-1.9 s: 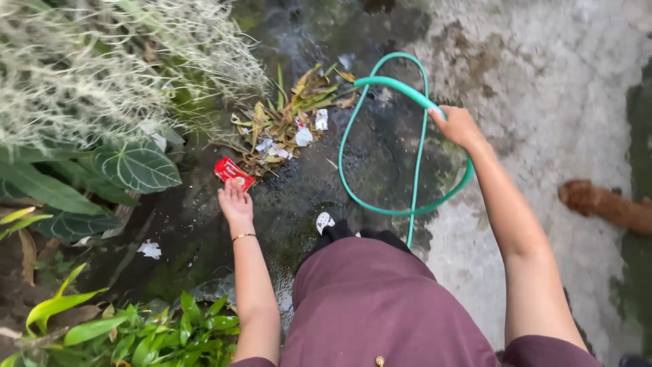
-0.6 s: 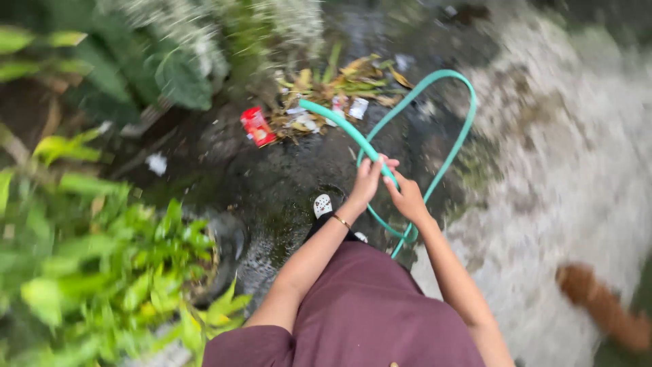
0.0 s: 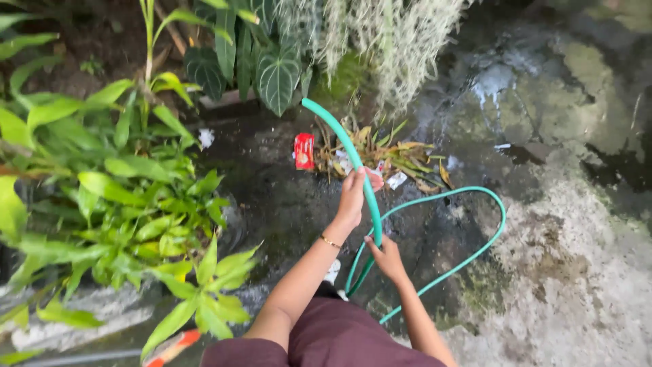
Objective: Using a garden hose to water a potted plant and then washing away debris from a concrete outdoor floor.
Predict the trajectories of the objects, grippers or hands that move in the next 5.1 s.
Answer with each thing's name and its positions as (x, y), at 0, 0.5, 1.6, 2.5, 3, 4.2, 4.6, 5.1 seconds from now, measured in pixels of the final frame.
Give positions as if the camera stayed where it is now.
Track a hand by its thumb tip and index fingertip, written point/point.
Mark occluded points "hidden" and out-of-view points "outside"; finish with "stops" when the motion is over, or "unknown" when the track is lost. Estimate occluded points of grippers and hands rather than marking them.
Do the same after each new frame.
green garden hose: (377, 226) (417, 236) (449, 326) (463, 365) outside outside outside outside
left hand: (361, 167)/(372, 170) (422, 192)/(428, 184) outside outside outside outside outside outside
right hand: (365, 236)/(369, 241) (405, 235)/(405, 246) outside outside outside outside outside outside

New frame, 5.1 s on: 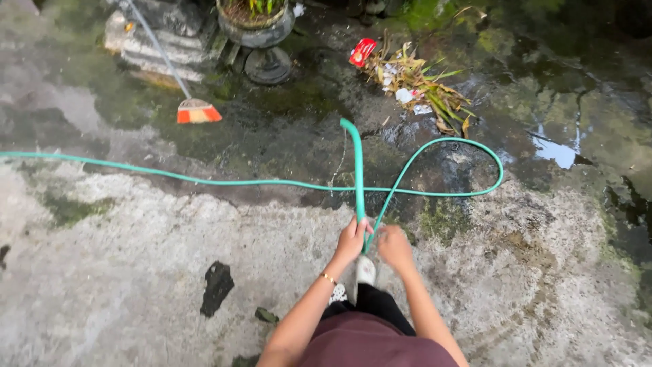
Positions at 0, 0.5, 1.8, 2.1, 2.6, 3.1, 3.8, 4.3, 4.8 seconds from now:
green garden hose: (392, 191) (384, 177) (261, 130) (269, 111) (269, 113) (268, 93) (235, 73) (229, 66) (224, 57)
left hand: (365, 219)/(369, 229) (387, 183)/(388, 189) (243, 167)/(243, 171) (177, 205)/(180, 209) (216, 151)/(222, 159) (185, 111)/(188, 122) (179, 70)/(182, 76) (174, 69)/(177, 77) (179, 72)/(182, 79)
right hand: (379, 232)/(377, 227) (382, 144)/(377, 148) outside/(293, 0) outside (303, 20)/(306, 38) (286, 32)/(285, 46) (251, 33)/(248, 42) (242, 30)/(240, 37) (238, 20)/(234, 30)

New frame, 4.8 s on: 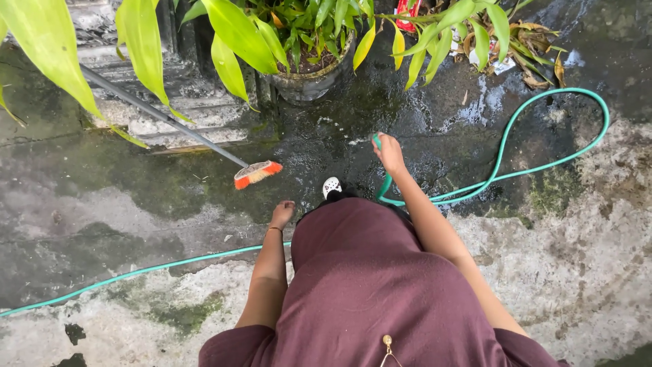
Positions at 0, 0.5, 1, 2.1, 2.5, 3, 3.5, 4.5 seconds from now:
green garden hose: (383, 198) (376, 192) (373, 191) (371, 198) (374, 197) (444, 208) (445, 212) (381, 186)
left hand: (294, 200)/(295, 201) (296, 196)/(295, 196) (293, 204)/(293, 206) (292, 211)/(293, 210) (290, 208)/(291, 207) (298, 194)/(297, 193) (300, 182)/(299, 181) (298, 196)/(298, 196)
right hand: (378, 135)/(373, 148) (378, 130)/(378, 149) (379, 133)/(382, 149) (374, 141)/(373, 156) (373, 146)/(371, 161) (366, 142)/(359, 158) (365, 133)/(359, 153) (383, 139)/(379, 156)

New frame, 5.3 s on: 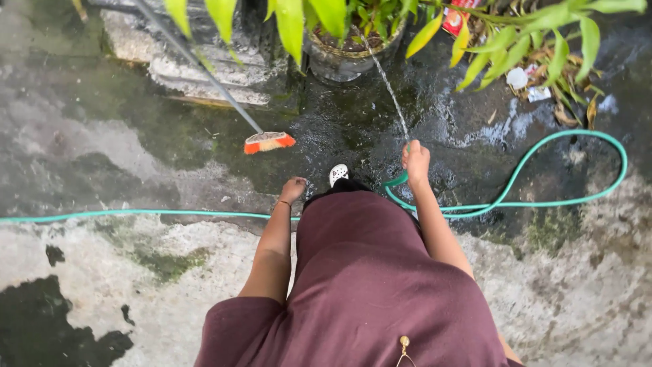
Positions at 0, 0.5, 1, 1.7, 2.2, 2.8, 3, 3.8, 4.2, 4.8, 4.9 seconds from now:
green garden hose: (389, 190) (384, 183) (393, 174) (389, 171) (384, 170) (382, 172) (382, 174) (376, 180) (371, 183) stops
left hand: (305, 179)/(306, 178) (286, 73)/(290, 60) (265, 104)/(272, 95) (325, 269)/(326, 201) (323, 267)/(335, 200) (315, 265)/(333, 198) (311, 265)/(335, 198) (307, 261)/(330, 203) (306, 257)/(328, 201) stops
right hand: (412, 141)/(405, 156) (430, 129)/(425, 145) (446, 105)/(434, 120) (443, 92)/(430, 109) (450, 100)/(435, 113) (445, 109)/(433, 125) (446, 108)/(436, 130) (415, 120)/(408, 138) (398, 128)/(393, 145) (396, 135)/(391, 151) (395, 134)/(391, 151)

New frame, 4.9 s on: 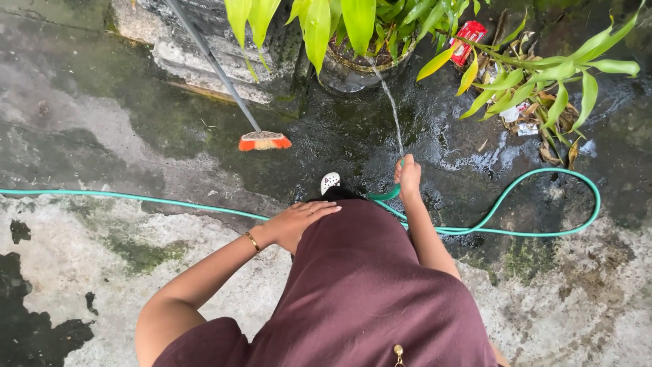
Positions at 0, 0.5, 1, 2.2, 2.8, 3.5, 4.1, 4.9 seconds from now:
green garden hose: (375, 199) (377, 198) (376, 201) (382, 204) (382, 205) (386, 207) stops

